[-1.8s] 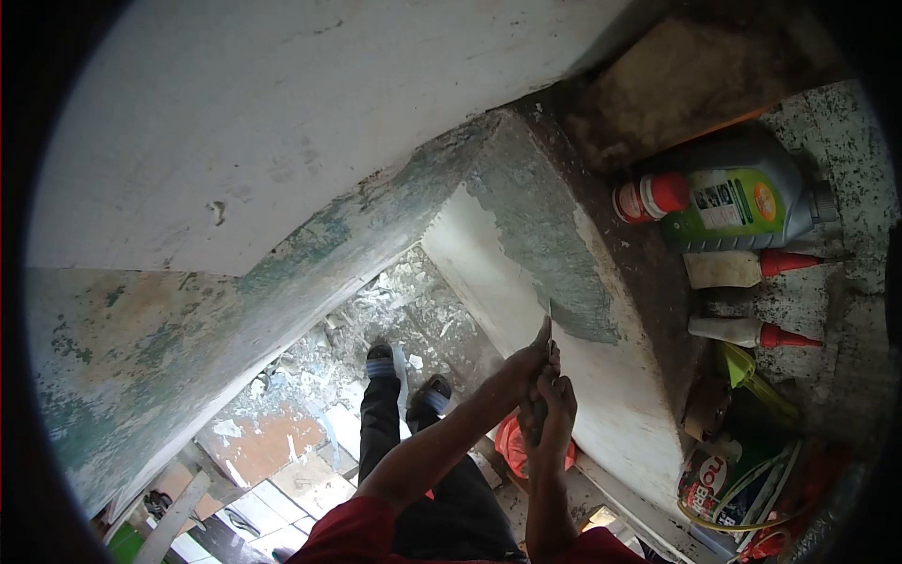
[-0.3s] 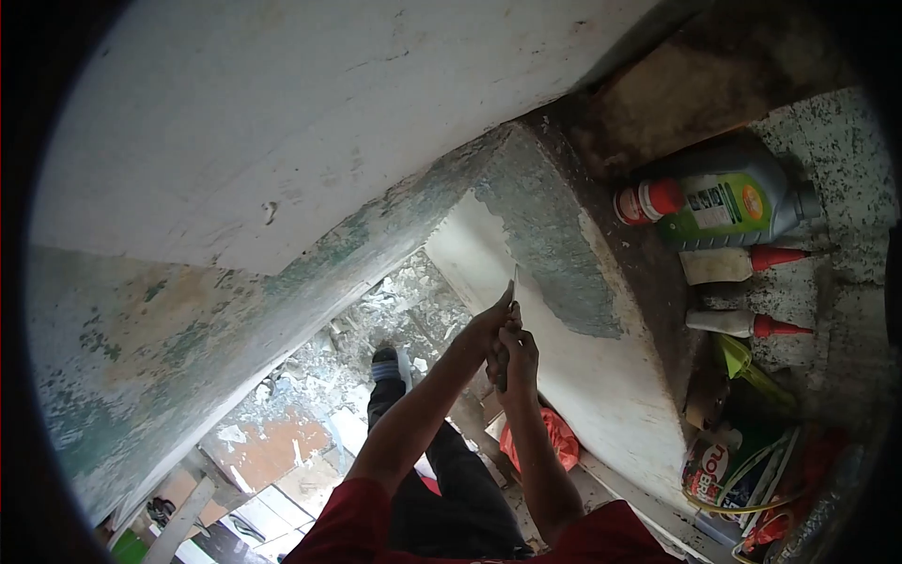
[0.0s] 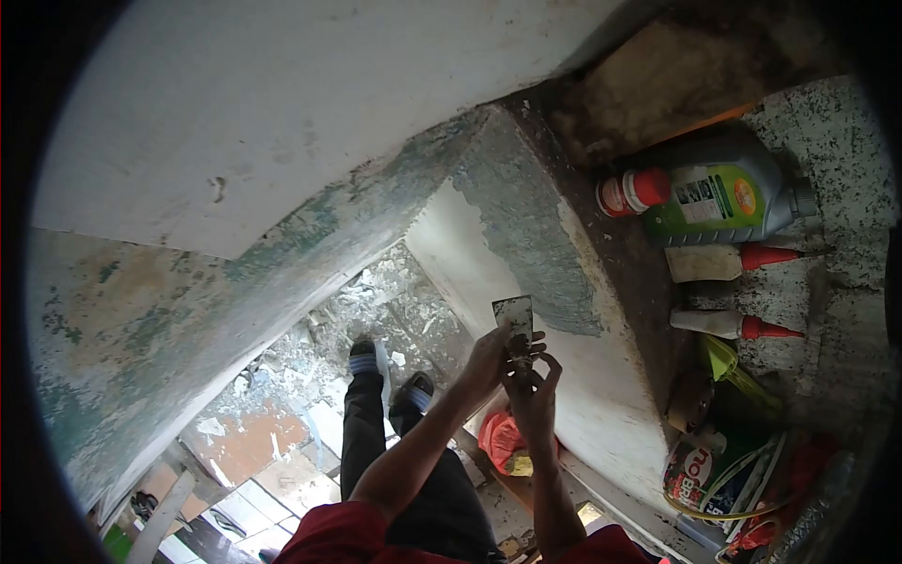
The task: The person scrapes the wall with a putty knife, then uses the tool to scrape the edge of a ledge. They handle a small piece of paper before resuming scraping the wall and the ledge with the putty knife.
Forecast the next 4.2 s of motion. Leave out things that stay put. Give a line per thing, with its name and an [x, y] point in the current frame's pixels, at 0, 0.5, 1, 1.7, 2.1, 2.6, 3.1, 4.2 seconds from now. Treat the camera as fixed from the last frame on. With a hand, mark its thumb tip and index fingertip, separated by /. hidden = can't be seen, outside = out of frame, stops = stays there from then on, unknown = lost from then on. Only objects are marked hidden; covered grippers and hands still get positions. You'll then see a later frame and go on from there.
metal putty knife: [517, 341] [535, 331] [533, 351] [521, 316] [524, 312] [519, 305] [507, 288] [495, 270]
left hand: [499, 315]/[528, 325] [530, 316]/[540, 335] [524, 320]/[531, 333] [516, 312]/[511, 324] [526, 313]/[531, 328] [511, 299]/[510, 318] [497, 284]/[499, 303] [485, 252]/[483, 275]
right hand: [511, 377]/[537, 357] [544, 373]/[553, 351] [528, 399]/[542, 377] [503, 370]/[520, 379] [506, 346]/[521, 364] [501, 354]/[517, 372] [470, 364]/[486, 367] [462, 329]/[486, 348]

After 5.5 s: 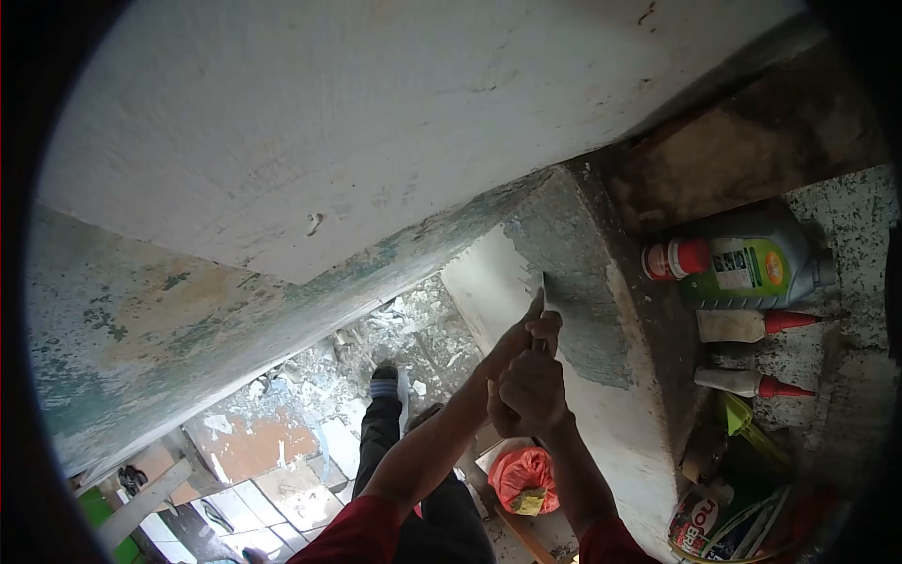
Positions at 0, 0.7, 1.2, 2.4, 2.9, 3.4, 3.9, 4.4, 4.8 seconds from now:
metal putty knife: [543, 313] [540, 322] [517, 297] [524, 305] [510, 271] [504, 260] [507, 240] [538, 267] [509, 274]
left hand: [526, 297]/[531, 319] [534, 304]/[529, 321] [516, 290]/[518, 309] [515, 284]/[524, 303] [505, 271]/[508, 285] [500, 256]/[503, 267] [507, 242]/[514, 246] [528, 295]/[548, 295] [478, 302]/[479, 285]
right hand: [498, 384]/[518, 400] [497, 382]/[513, 394] [496, 358]/[509, 369] [484, 370]/[497, 378] [480, 346]/[491, 353] [475, 321]/[487, 332] [481, 291]/[496, 301] [510, 283]/[528, 305] [484, 270]/[491, 281]

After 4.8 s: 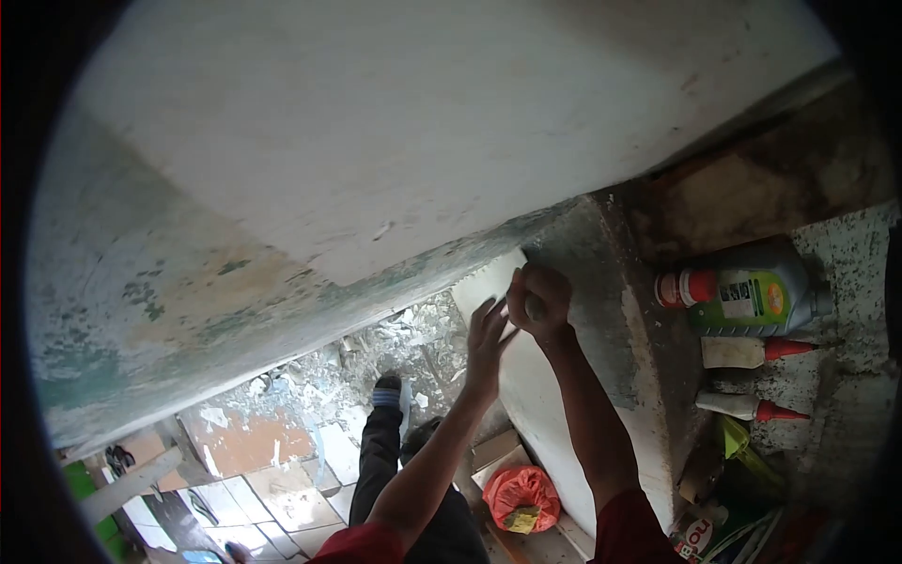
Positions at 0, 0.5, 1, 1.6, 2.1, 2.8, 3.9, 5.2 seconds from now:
metal putty knife: [533, 293] [525, 293] [518, 273] [529, 268] [522, 274] [528, 281] [555, 365] [532, 355]
left hand: [498, 319]/[499, 303] [550, 304]/[542, 296] [522, 307]/[517, 314] [522, 270]/[507, 286] [519, 280]/[504, 284] [526, 308]/[518, 295] [543, 329]/[558, 348] [530, 322]/[538, 332]
right hand: [510, 288]/[516, 299] [498, 295]/[514, 311] [464, 295]/[470, 299] [478, 287]/[484, 294] [480, 277]/[494, 290] [487, 315]/[502, 325] [552, 408]/[565, 383] [529, 391]/[545, 368]

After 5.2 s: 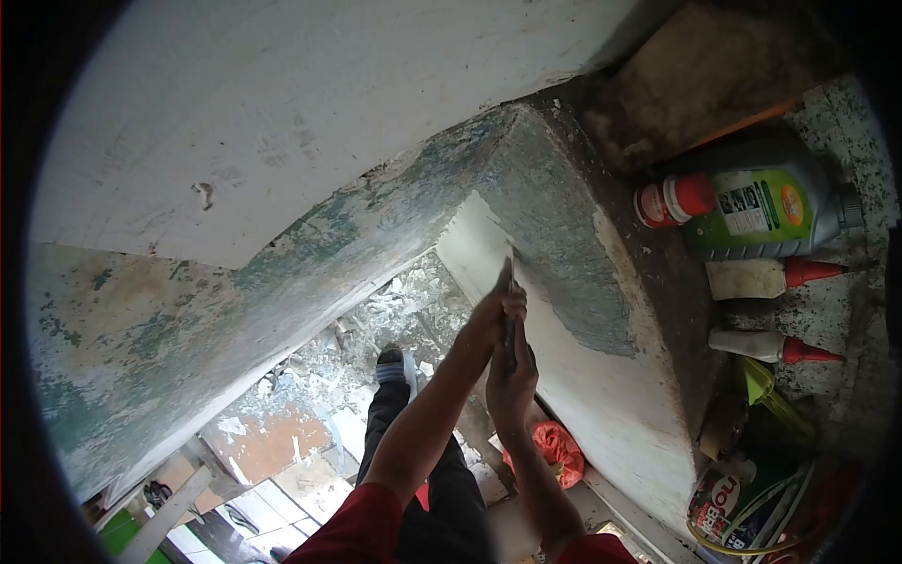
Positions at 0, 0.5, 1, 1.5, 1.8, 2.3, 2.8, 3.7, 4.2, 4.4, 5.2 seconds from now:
metal putty knife: [509, 307] [521, 324] [519, 315] [510, 292] [506, 290] [510, 305] [510, 303] [517, 308] [512, 302] [504, 291] [491, 270]
left hand: [504, 269]/[515, 280] [514, 281]/[526, 310] [506, 270]/[520, 294] [496, 256]/[512, 280] [495, 252]/[510, 280] [499, 257]/[513, 285] [500, 259]/[512, 285] [510, 261]/[519, 291] [503, 258]/[518, 282] [495, 251]/[510, 275] [488, 240]/[497, 246]
right hand: [507, 350]/[523, 321] [513, 367]/[527, 339] [519, 354]/[532, 326] [511, 337]/[526, 308] [505, 335]/[521, 306] [501, 341]/[518, 311] [501, 343]/[516, 315] [506, 349]/[523, 324] [500, 346]/[519, 316] [496, 339]/[516, 309] [489, 315]/[504, 282]

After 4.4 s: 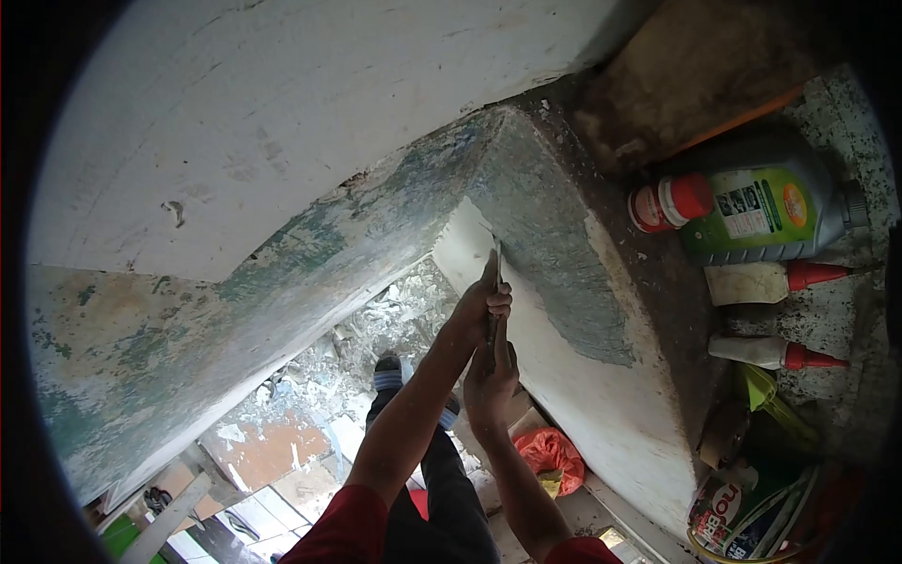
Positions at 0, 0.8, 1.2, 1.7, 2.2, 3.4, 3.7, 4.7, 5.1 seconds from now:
metal putty knife: [496, 299] [483, 278] [480, 278] [486, 274] [482, 280] [470, 256] [501, 375] [448, 440] [470, 449]
left hand: [488, 258]/[503, 283] [481, 247]/[490, 252] [477, 234]/[490, 266] [484, 243]/[497, 248] [468, 231]/[478, 257] [464, 229]/[468, 249] [499, 328]/[515, 346] [442, 365]/[470, 393] [499, 328]/[519, 366]
right hand: [488, 348]/[508, 318] [480, 324]/[496, 291] [479, 325]/[492, 296] [480, 325]/[496, 289] [474, 316]/[491, 283] [470, 304]/[480, 272] [505, 401]/[513, 385] [419, 515]/[396, 506] [433, 522]/[406, 517]

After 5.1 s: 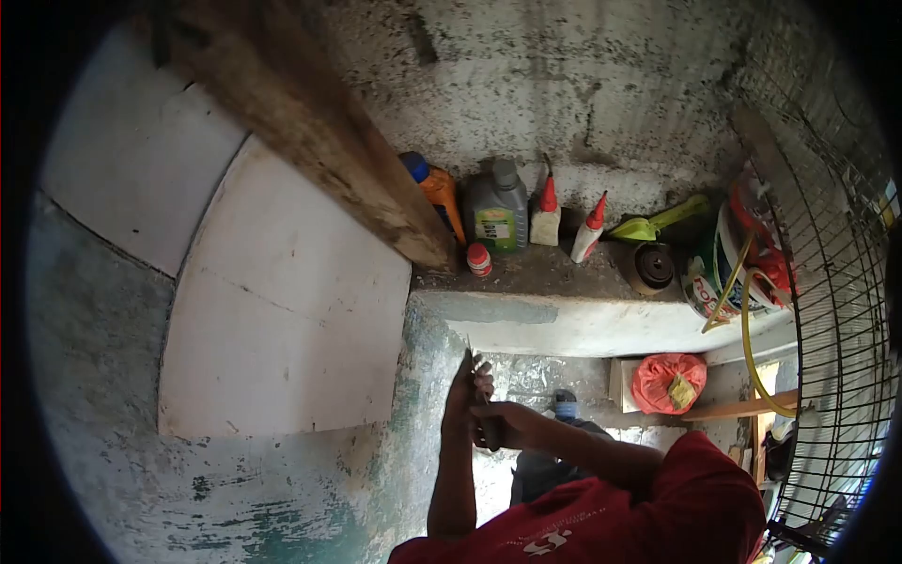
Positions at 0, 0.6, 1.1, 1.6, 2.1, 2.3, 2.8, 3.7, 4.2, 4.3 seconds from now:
metal putty knife: [479, 389] [522, 334] [560, 321] [541, 320] [509, 326] [507, 325] [500, 322] [510, 331] [521, 322] [519, 321]
left hand: [463, 355]/[478, 358] [511, 324]/[524, 328] [545, 311]/[554, 315] [535, 311]/[542, 318] [508, 313]/[510, 319] [507, 314]/[507, 322] [505, 314]/[496, 320] [493, 320]/[512, 322] [500, 311]/[523, 321] [501, 310]/[523, 319]
right hand: [475, 410]/[472, 417] [538, 364]/[541, 356] [581, 340]/[580, 332] [555, 350]/[560, 345] [496, 367]/[500, 357] [488, 367]/[490, 359] [477, 369]/[474, 360] [518, 364]/[522, 360] [536, 345]/[546, 344] [538, 345]/[546, 342]

